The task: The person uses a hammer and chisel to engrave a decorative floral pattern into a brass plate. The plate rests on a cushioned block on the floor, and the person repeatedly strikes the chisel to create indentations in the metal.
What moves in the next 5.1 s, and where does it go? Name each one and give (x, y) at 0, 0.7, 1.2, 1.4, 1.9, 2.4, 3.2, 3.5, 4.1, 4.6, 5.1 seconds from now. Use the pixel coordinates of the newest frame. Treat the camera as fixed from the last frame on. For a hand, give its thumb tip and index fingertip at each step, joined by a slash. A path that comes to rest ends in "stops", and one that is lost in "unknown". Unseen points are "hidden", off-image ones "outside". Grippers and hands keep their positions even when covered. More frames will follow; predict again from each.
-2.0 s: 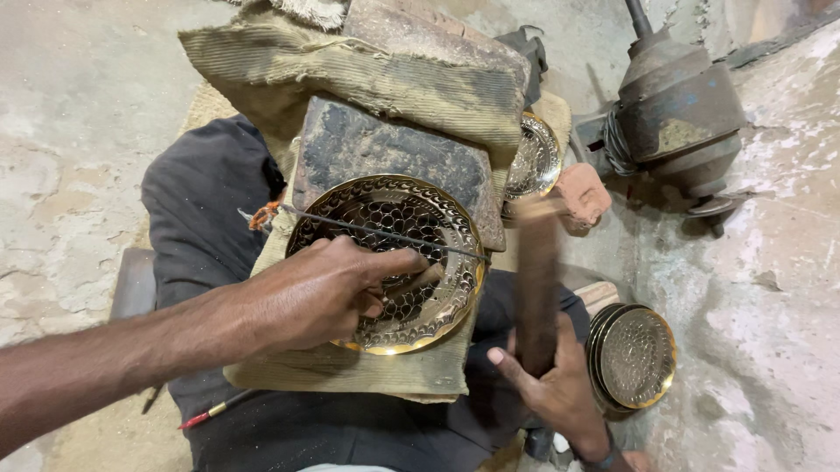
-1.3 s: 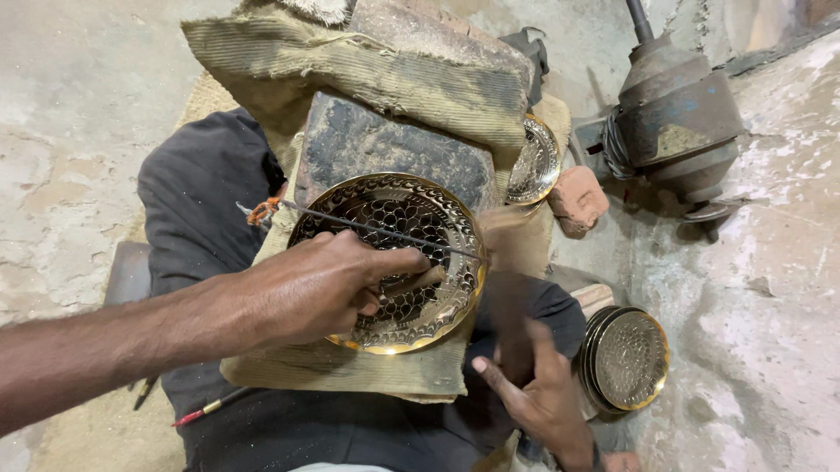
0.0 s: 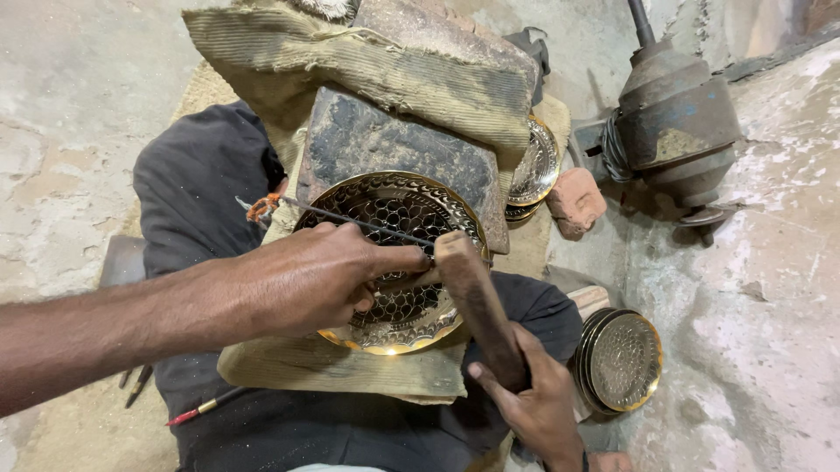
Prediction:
wooden mallet stick: (482, 312) (520, 312) (479, 315) (480, 315) (515, 313) (510, 316) (513, 313) (523, 317) (457, 261) (481, 220) (496, 235)
small metal chisel with red wrap: (408, 283) (407, 279) (403, 278) (405, 279) (405, 271) (402, 270) (403, 268) (402, 270) (386, 244) (346, 215) (377, 253)
left hand: (371, 299)/(430, 271) (366, 293)/(428, 267) (365, 289)/(432, 262) (366, 292)/(436, 265) (358, 282)/(429, 257) (358, 285)/(430, 254) (359, 286)/(432, 256) (354, 288)/(430, 258) (327, 265)/(396, 226) (314, 242)/(352, 200) (365, 305)/(398, 240)
right hand: (470, 375)/(499, 332) (472, 370)/(507, 340) (468, 379)/(497, 332) (468, 379)/(499, 331) (474, 372)/(512, 334) (472, 379)/(506, 338) (475, 377)/(512, 334) (470, 382)/(502, 353) (436, 330)/(474, 292) (449, 300)/(479, 265) (468, 318)/(505, 265)

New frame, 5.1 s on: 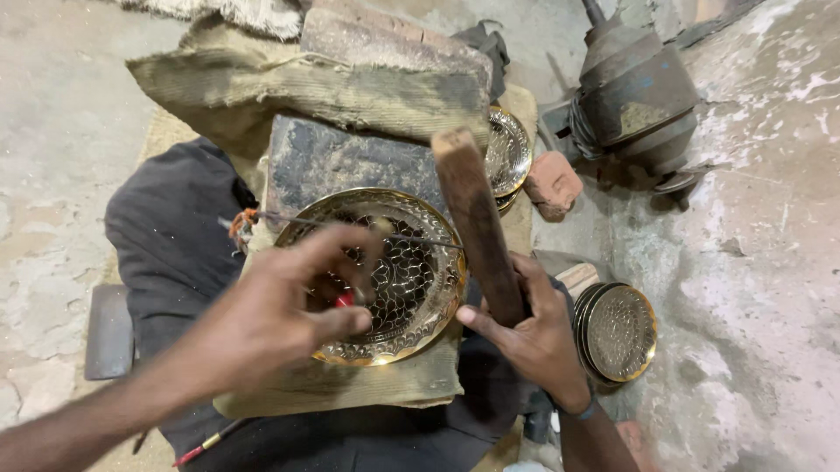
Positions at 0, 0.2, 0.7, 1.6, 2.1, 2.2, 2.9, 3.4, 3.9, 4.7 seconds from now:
wooden mallet stick: (479, 229) (493, 249) (476, 232) (462, 243) (453, 261) (487, 234) (464, 257) (465, 264) (521, 252) (487, 281)
small metal chisel with red wrap: (364, 265) (399, 296) (383, 290) (390, 284) stops
left hand: (359, 318)/(383, 249) (393, 334)/(413, 278) (368, 318)/(388, 268) (378, 319)/(397, 272) (376, 322)/(404, 267) (373, 321)/(404, 268) (372, 321)/(403, 269) (368, 315)/(401, 274) (368, 314)/(410, 265) (360, 313)/(407, 266)
right hand: (463, 315)/(492, 258) (483, 324)/(511, 269) (490, 311)/(498, 253) (519, 316)/(508, 255) (511, 319)/(486, 254) (504, 304)/(512, 237) (504, 325)/(484, 263) (506, 328)/(504, 258) (504, 321)/(543, 242) (498, 343)/(526, 270)

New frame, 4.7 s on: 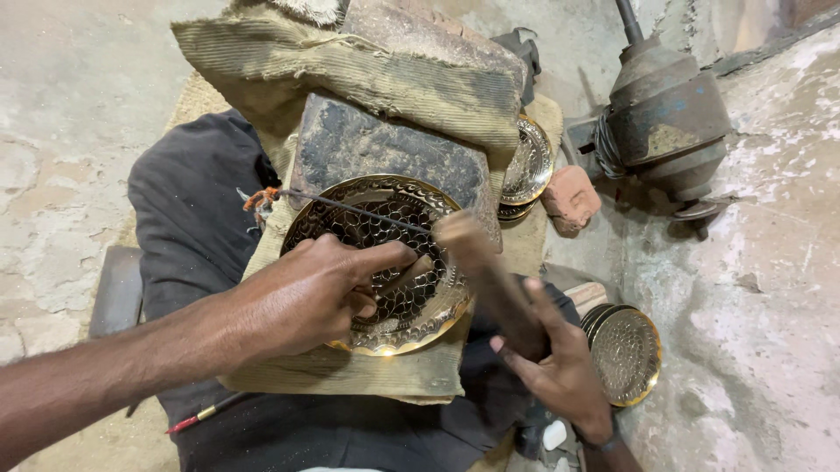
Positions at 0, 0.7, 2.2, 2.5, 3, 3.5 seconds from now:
wooden mallet stick: (493, 288) (527, 286) (512, 309) (515, 311) (475, 316) (496, 314)
left hand: (364, 304)/(416, 262) (364, 301)/(424, 262) (364, 301)/(420, 270) (357, 293)/(428, 257) (361, 294)/(421, 259) (352, 286)/(415, 256)
right hand: (497, 352)/(534, 281) (495, 344)/(550, 273) (484, 366)/(518, 328) (480, 372)/(516, 337) (468, 381)/(491, 342) (476, 377)/(506, 336)

